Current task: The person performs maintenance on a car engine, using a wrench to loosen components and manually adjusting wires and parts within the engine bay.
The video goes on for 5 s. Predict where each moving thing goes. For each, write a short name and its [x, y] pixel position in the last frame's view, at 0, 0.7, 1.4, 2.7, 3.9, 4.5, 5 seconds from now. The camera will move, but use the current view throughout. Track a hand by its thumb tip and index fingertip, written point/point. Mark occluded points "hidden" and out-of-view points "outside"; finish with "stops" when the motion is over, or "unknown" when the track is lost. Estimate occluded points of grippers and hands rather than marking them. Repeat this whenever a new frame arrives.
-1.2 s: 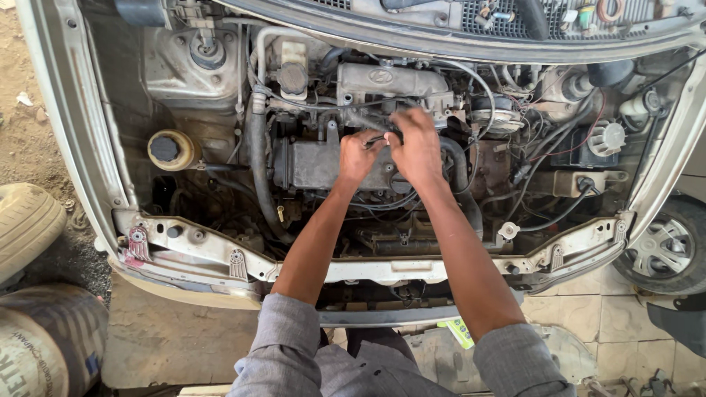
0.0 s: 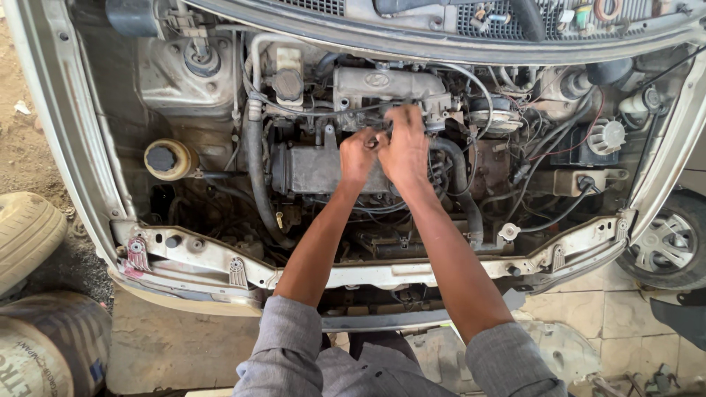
dark rubber hose: [370, 121] [364, 126] [378, 115] [397, 119] [453, 133] [459, 131] [444, 133]
small metal wrench: [374, 141] [369, 141] [362, 141] [328, 173] hidden hidden hidden
left hand: [380, 141]/[379, 131] [378, 141]/[371, 130] [370, 140]/[370, 125] [340, 167]/[338, 157] [351, 261]/[339, 264] stops
right hand: [384, 140]/[392, 119] [382, 139]/[379, 126] [391, 142]/[376, 138] [388, 138]/[388, 136] [439, 152]/[439, 153] [442, 146]/[439, 146] [417, 146]/[429, 131]

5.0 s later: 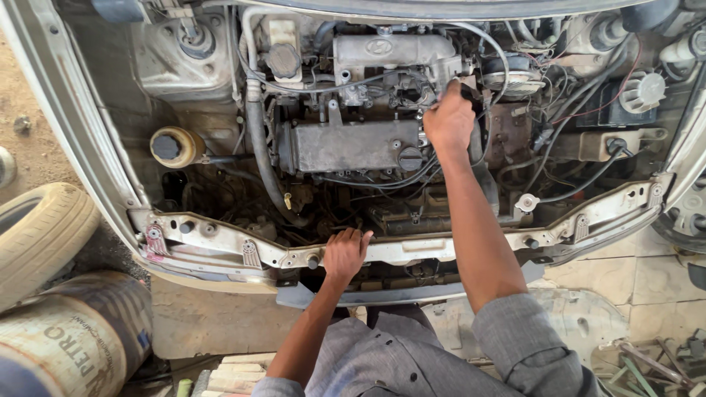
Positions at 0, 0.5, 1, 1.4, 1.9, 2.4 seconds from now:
dark rubber hose: [468, 95] [461, 94] [462, 110] [466, 97] [452, 117] [449, 108]
right hand: [437, 111]/[450, 94] [451, 129]/[441, 110] [448, 108]/[448, 112] [454, 92]/[487, 77] [441, 110]/[431, 98] [455, 116]/[444, 101]

